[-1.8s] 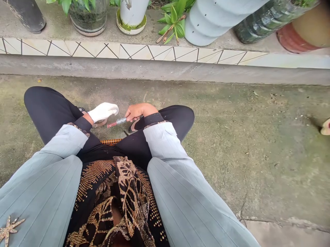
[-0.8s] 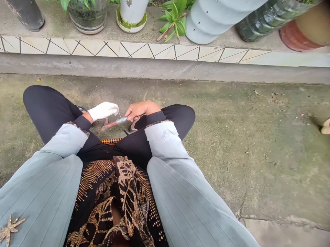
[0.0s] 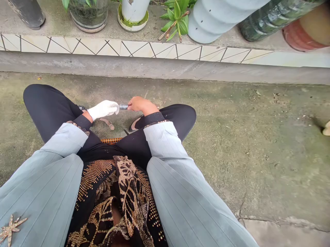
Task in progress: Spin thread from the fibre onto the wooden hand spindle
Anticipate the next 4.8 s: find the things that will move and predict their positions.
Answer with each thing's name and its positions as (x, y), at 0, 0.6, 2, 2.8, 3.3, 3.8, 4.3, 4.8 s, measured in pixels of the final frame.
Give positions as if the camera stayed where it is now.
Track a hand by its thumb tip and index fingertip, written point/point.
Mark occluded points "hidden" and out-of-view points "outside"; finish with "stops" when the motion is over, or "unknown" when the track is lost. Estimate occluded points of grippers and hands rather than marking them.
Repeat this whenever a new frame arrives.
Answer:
reddish stick wound with silver thread: (124, 107) (123, 101) (126, 88) (123, 98) (124, 98) (122, 96) (125, 93) (120, 111)
left hand: (118, 110)/(117, 114) (119, 102)/(116, 106) (120, 108)/(118, 113) (118, 103)/(116, 107) (119, 108)/(117, 113) (118, 102)/(116, 106) (119, 110)/(118, 114) (119, 107)/(117, 110)
right hand: (129, 110)/(130, 111) (125, 107)/(125, 109) (127, 94)/(129, 97) (126, 104)/(127, 106) (129, 102)/(130, 104) (126, 102)/(126, 104) (128, 99)/(130, 101) (126, 116)/(125, 116)

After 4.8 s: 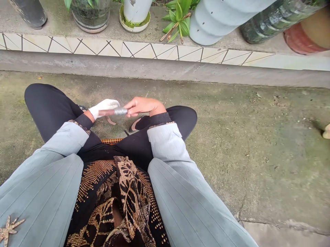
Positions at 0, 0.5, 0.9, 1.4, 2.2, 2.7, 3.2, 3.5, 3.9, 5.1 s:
reddish stick wound with silver thread: (121, 111) (124, 98) (129, 97) (130, 86) (123, 108) (130, 88) (125, 100) (128, 86) (127, 110) (120, 98)
right hand: (126, 117)/(125, 117) (127, 104)/(130, 106) (132, 102)/(133, 103) (130, 93)/(134, 98) (128, 113)/(130, 114) (132, 95)/(133, 98) (128, 107)/(129, 108) (129, 91)/(133, 95) (131, 113)/(134, 113) (123, 105)/(126, 107)

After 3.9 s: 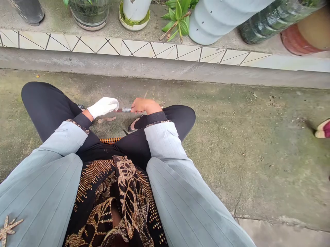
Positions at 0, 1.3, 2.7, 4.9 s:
reddish stick wound with silver thread: (126, 110) (119, 97) (127, 94) (95, 76)
right hand: (130, 113)/(133, 113) (122, 104)/(124, 106) (130, 101)/(130, 102) unknown

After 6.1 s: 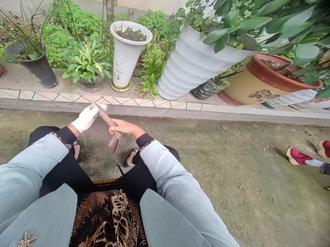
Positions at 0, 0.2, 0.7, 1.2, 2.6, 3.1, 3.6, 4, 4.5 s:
pale forked wooden spindle: (107, 120) (112, 116) (113, 117) (117, 122) (123, 120) (109, 138) (122, 123) (113, 140) (122, 123)
left hand: (98, 109)/(104, 109) (97, 105)/(107, 106) (103, 103)/(110, 106) (109, 109)/(115, 110) (105, 126)/(107, 129) (107, 123)/(108, 124) (117, 137)/(115, 140) (111, 131)/(110, 134) (114, 137)/(113, 140)
right hand: (108, 129)/(106, 125) (113, 120)/(110, 122) (116, 117)/(111, 123) (119, 121)/(113, 129) (125, 125)/(121, 117) (120, 142)/(110, 135) (125, 128)/(122, 120) (122, 143)/(112, 138) (125, 128)/(122, 120)

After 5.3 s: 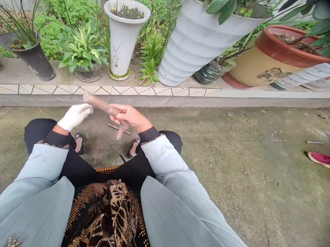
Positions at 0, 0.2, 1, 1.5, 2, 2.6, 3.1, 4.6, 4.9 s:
pale forked wooden spindle: (107, 108) (118, 102) (112, 141) (118, 119) (117, 141) (130, 105) (119, 130) (123, 110) (123, 112)
left hand: (90, 111)/(91, 114) (106, 128)/(104, 131) (106, 121)/(107, 122) (111, 132)/(109, 135) (109, 129)/(108, 129) (111, 130)/(110, 133) (105, 124)/(105, 125) (109, 124)/(110, 128) (111, 130)/(111, 133)
right hand: (115, 117)/(105, 105) (118, 105)/(116, 98) (122, 141)/(112, 140) (121, 122)/(117, 118) (123, 141)/(119, 140) (128, 106)/(127, 106) (124, 132)/(121, 131) (121, 114)/(119, 111) (122, 115)/(121, 113)

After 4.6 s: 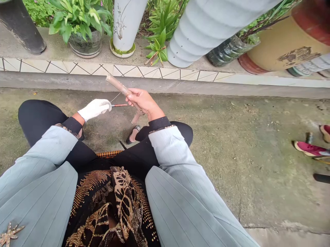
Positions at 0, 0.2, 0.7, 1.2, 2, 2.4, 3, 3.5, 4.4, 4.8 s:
pale forked wooden spindle: (125, 92) (125, 94) (111, 126) (127, 92) (118, 95) (117, 113) (123, 95) (113, 123) (118, 111) (109, 125)
left hand: (110, 108)/(111, 112) (112, 114)/(111, 117) (108, 114)/(107, 116) (112, 118)/(110, 122) (110, 109)/(109, 113) (112, 123)/(110, 127) (113, 119)/(112, 123) (106, 112)/(105, 115) (112, 125)/(109, 129) (108, 116)/(106, 118)
right hand: (123, 97)/(121, 93) (124, 99)/(123, 96) (119, 126)/(112, 124) (126, 96)/(125, 93) (120, 105)/(116, 101) (120, 117)/(119, 115) (122, 101)/(121, 103) (120, 125)/(116, 126) (120, 114)/(124, 112) (113, 126)/(115, 124)

